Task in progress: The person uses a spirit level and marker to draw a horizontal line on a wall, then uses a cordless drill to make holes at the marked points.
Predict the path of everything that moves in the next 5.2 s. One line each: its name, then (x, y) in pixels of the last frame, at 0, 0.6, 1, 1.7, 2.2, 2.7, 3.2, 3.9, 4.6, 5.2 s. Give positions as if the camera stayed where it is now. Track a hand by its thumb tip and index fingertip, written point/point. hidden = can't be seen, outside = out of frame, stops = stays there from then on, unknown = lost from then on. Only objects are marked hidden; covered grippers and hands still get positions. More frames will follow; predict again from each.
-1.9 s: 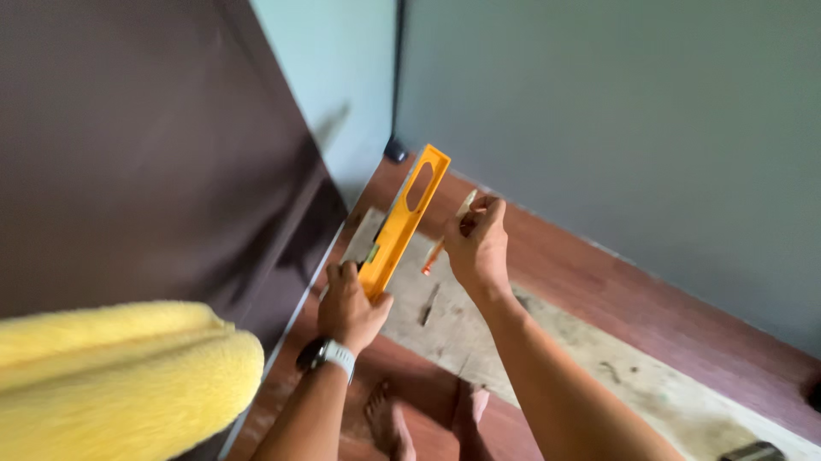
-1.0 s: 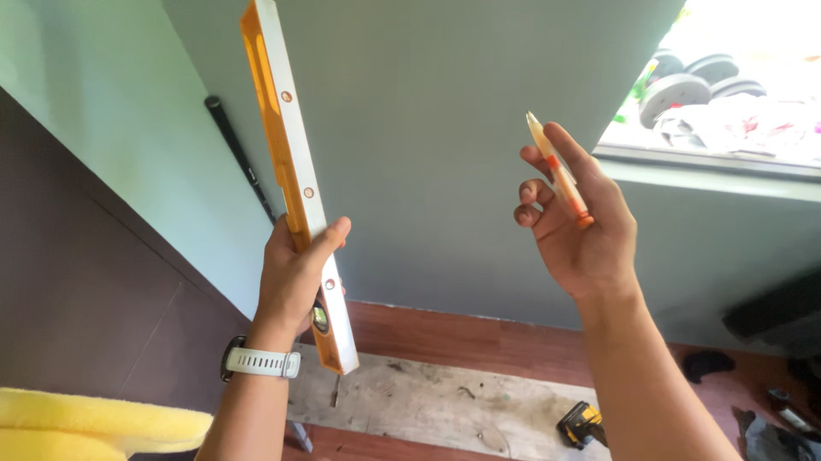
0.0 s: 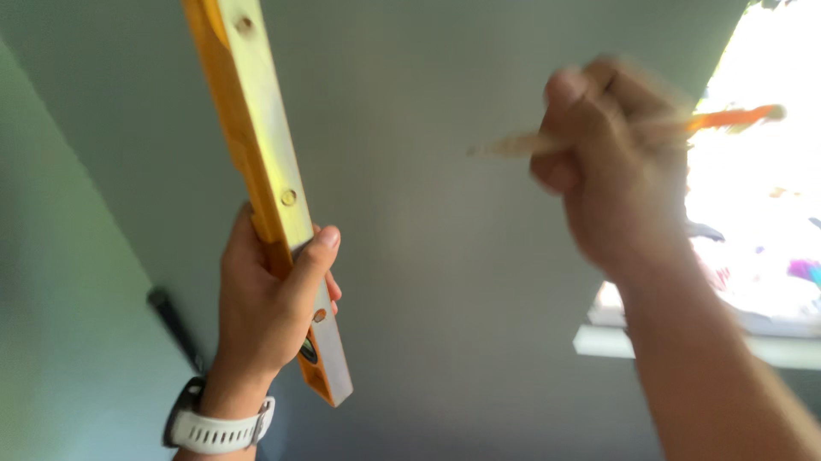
orange spirit level: (276, 205) (192, 56) outside outside outside hidden hidden hidden hidden hidden
clear and orange mechanical pencil: (629, 133) outside outside outside outside hidden hidden hidden hidden hidden
left hand: (334, 218)/(310, 207) (287, 96)/(256, 85) outside/(280, 6) outside outside unknown
right hand: (565, 71)/(575, 122) outside outside outside unknown

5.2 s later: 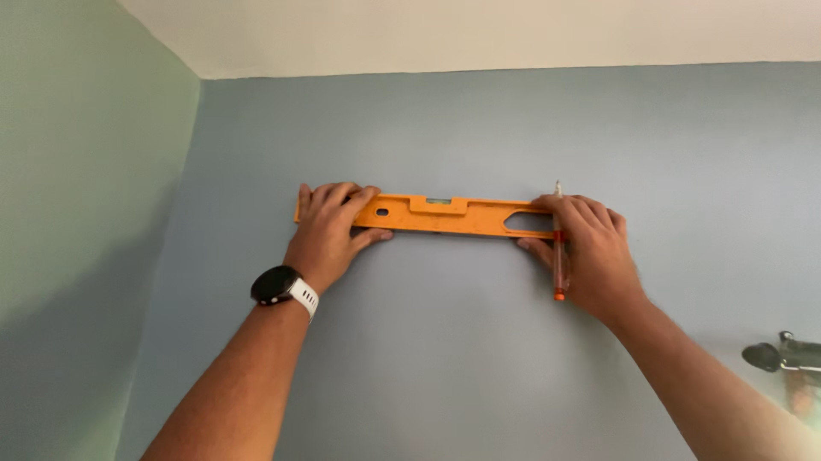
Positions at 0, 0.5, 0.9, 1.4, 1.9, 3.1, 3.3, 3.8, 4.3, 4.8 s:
clear and orange mechanical pencil: (559, 242) (557, 248) (561, 250) (559, 248) (560, 248) (550, 248) (550, 247) (549, 248) (540, 245) (539, 243)

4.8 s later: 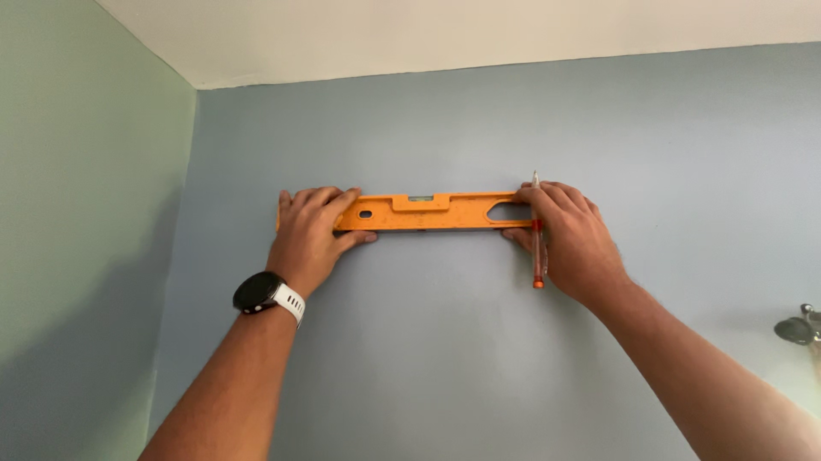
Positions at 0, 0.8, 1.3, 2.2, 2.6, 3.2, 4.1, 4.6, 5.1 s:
left hand: (374, 239)/(358, 195) (374, 238)/(357, 194) (374, 236)/(358, 194) (372, 238)/(357, 195) (372, 238)/(357, 194) (373, 238)/(357, 194) (374, 239)/(358, 195) (378, 240)/(359, 188) (393, 230)/(353, 189)

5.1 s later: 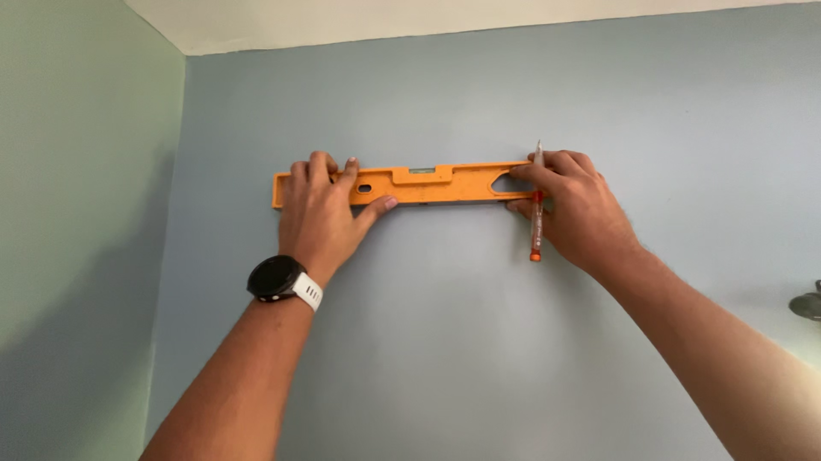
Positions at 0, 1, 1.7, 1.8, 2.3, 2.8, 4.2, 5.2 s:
orange spirit level: (422, 184) (421, 185) (420, 183) (420, 182) (420, 183) (417, 169) (412, 138) (415, 142)
clear and orange mechanical pencil: (538, 202) (538, 200) (539, 198) (537, 197) (537, 199) (537, 185) (534, 146) (538, 151)
left hand: (397, 205)/(355, 163) (399, 203)/(379, 165) (396, 199)/(380, 162) (396, 199)/(379, 162) (396, 200)/(377, 162) (393, 186)/(366, 149) (386, 155)/(351, 121) (390, 159)/(354, 125)
right hand: (517, 207)/(514, 174) (510, 208)/(519, 168) (511, 205)/(522, 164) (510, 205)/(522, 166) (509, 203)/(523, 165) (508, 191)/(522, 151) (505, 157)/(517, 121) (515, 161)/(526, 124)

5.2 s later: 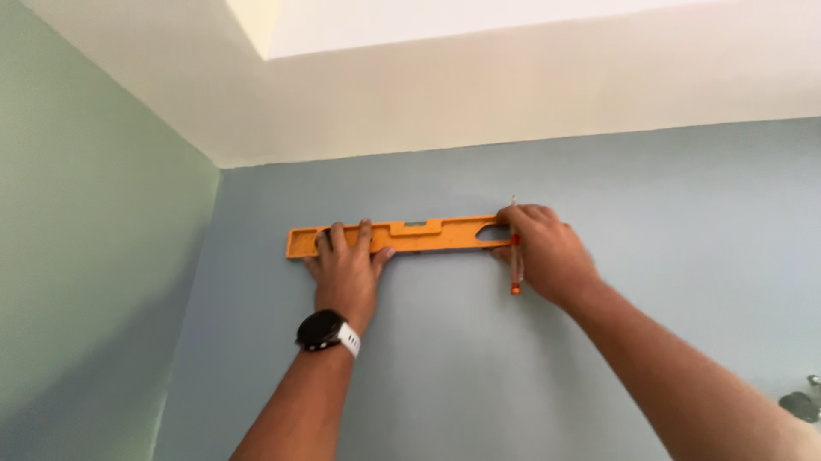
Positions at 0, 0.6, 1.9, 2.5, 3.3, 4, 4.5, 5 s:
clear and orange mechanical pencil: (516, 245) (512, 250) (514, 247) (514, 246) (512, 247) (492, 268) (467, 263) (459, 261)
right hand: (498, 253)/(504, 224) (494, 256)/(502, 227) (495, 253)/(501, 225) (494, 252)/(499, 223) (493, 253)/(499, 218) (464, 250)/(465, 239) (435, 251)/(437, 257) (430, 245)/(432, 253)

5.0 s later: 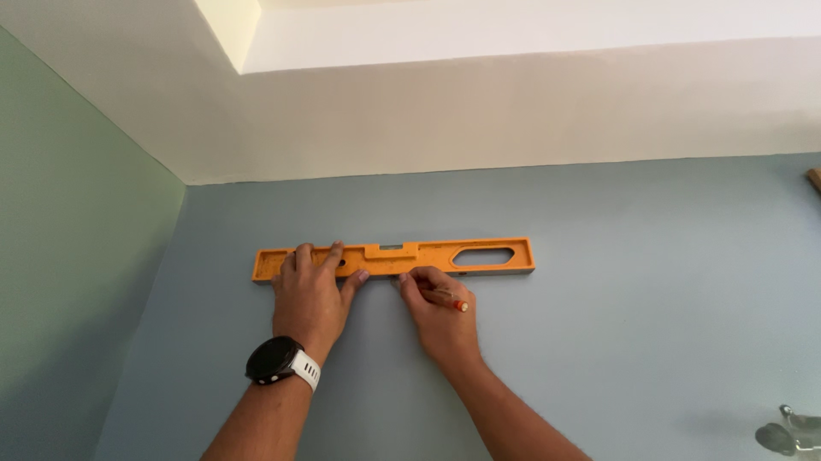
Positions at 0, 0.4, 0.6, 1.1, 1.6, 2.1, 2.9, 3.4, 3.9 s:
orange spirit level: (391, 260) (391, 261) (392, 261) (393, 262) (393, 262) (389, 264) (401, 322) outside outside
clear and orange mechanical pencil: (432, 293) (428, 293) (431, 293) (434, 294) (433, 294) (481, 300) (481, 329) outside outside
left hand: (366, 277)/(337, 247) (368, 278)/(339, 248) (368, 278)/(339, 247) (368, 278)/(338, 249) (368, 278)/(340, 247) (365, 280)/(339, 249) (377, 345)/(343, 309) outside outside
right hand: (402, 276)/(404, 285) (399, 276)/(401, 284) (401, 276)/(404, 286) (403, 276)/(406, 285) (403, 276)/(407, 287) (446, 266)/(436, 268) (458, 343)/(456, 298) outside outside

